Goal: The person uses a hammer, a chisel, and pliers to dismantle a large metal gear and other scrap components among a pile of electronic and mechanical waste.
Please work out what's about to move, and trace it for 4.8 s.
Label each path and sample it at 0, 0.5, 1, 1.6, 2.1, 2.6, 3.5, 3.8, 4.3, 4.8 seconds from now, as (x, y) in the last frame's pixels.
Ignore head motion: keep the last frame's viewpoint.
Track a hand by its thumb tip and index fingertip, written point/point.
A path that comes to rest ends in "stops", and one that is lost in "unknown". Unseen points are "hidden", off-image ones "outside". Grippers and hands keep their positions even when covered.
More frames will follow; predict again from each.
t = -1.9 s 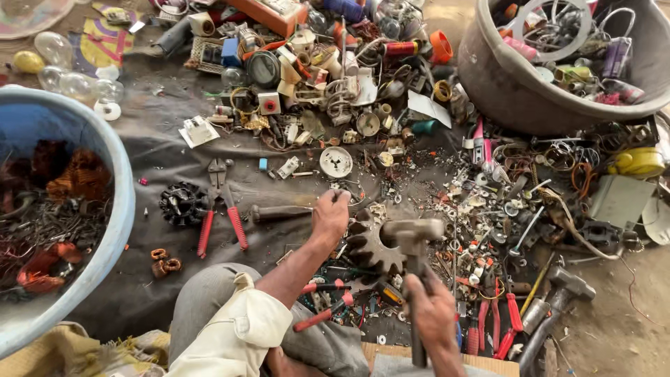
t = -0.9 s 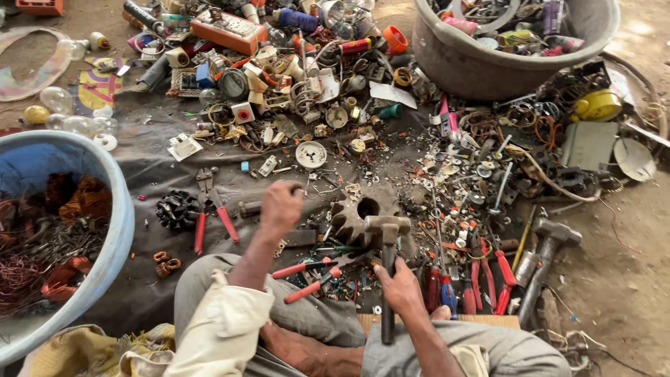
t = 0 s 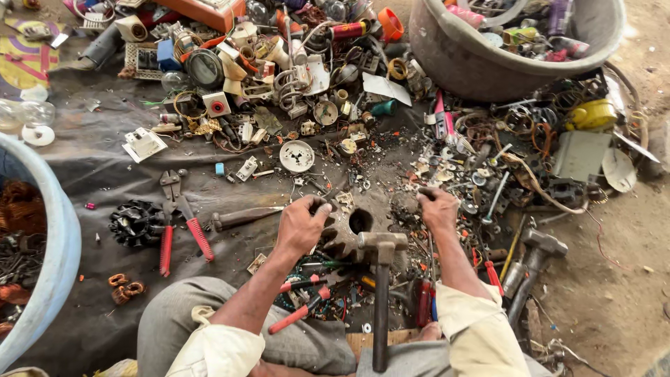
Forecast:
left hand: (328, 205)/(327, 205) (329, 206)/(328, 207) (331, 208)/(330, 207) (332, 207)/(330, 209) (332, 208)/(330, 210) (333, 201)/(335, 207) (351, 217)/(369, 236) (348, 212)/(374, 229) (339, 204)/(371, 219) (321, 189)/(347, 206)
right hand: (420, 196)/(421, 189) (412, 192)/(408, 190) (414, 189)/(415, 192) (414, 193)/(412, 192) (414, 194)/(411, 192) (405, 188)/(402, 184) (341, 268)/(343, 255) (356, 255)/(358, 249) (359, 248)/(359, 241) (420, 217)/(421, 212)

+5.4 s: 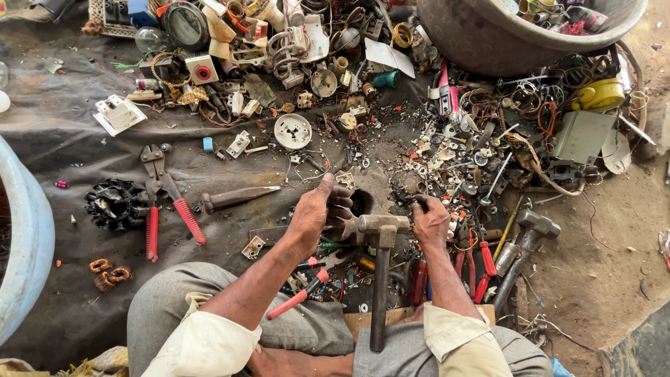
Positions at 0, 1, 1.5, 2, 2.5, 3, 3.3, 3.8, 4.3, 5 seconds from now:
small hammer with dark metal handle: (382, 265) (382, 265) (382, 265) (382, 265) (382, 265) (382, 265) (390, 262) (396, 262) (395, 264) (395, 289)
left hand: (323, 176)/(349, 195) (223, 147)/(232, 163) (22, 203)/(11, 203) (286, 180)/(282, 180) (342, 231)/(341, 219) (321, 197)/(312, 190) (326, 210)/(316, 197) (368, 248)/(370, 210) (362, 240)/(366, 204) (265, 195)/(252, 186)
right hand: (417, 202)/(418, 198) (386, 228)/(393, 215) (381, 214)/(390, 196) (409, 168)/(411, 155) (366, 268)/(376, 233) (447, 220)/(439, 219) (373, 253)/(379, 255) (385, 253)/(383, 253) (368, 247)/(379, 237) (441, 229)/(435, 218)

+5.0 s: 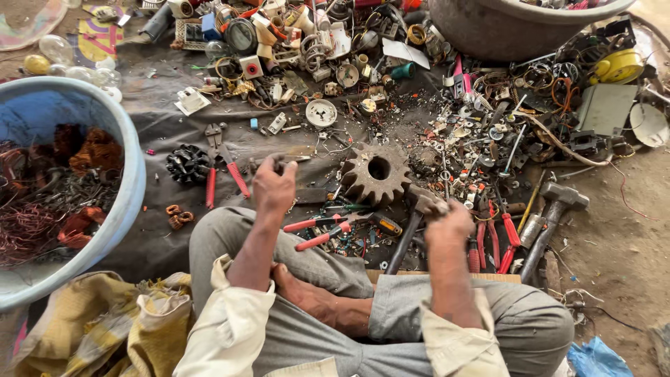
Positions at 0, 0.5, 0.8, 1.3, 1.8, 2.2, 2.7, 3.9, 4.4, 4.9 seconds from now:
round white electrical socket: (321, 113) (321, 113) (321, 113) (321, 113) (323, 163) (334, 171) (345, 176) (230, 148) (266, 153) (330, 202)
small thin screwdriver: hidden hidden hidden hidden hidden hidden hidden (339, 213) (340, 213) (357, 220)
left hand: (292, 161)/(284, 156) (299, 148)/(295, 150) (271, 129)/(277, 145) (272, 130)/(275, 139) (304, 132)/(322, 146) (325, 145)/(339, 154) (341, 161)/(344, 165) (219, 123)/(228, 112) (254, 123)/(288, 118) (341, 186)/(369, 176)
right hand: (446, 199)/(443, 191) (401, 219)/(404, 210) (379, 207)/(383, 205) (324, 129)/(324, 131) (344, 172)/(336, 165) (351, 186)/(344, 177) (360, 192)/(356, 184) (341, 223)/(345, 216) (346, 222)/(354, 223) (361, 227)/(355, 222)

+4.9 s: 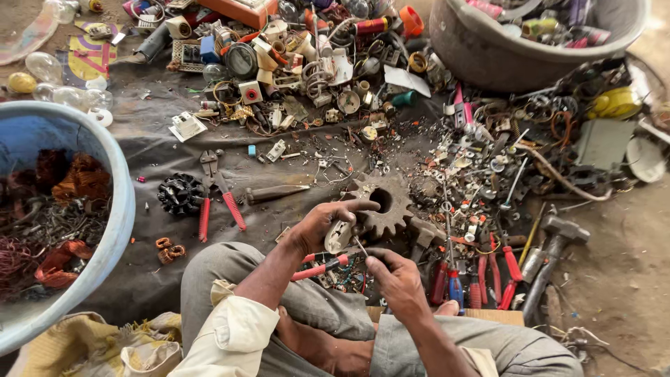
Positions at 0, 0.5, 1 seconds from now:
right hand: (370, 261)/(363, 254) (361, 252)/(357, 244) (360, 251)/(356, 244)

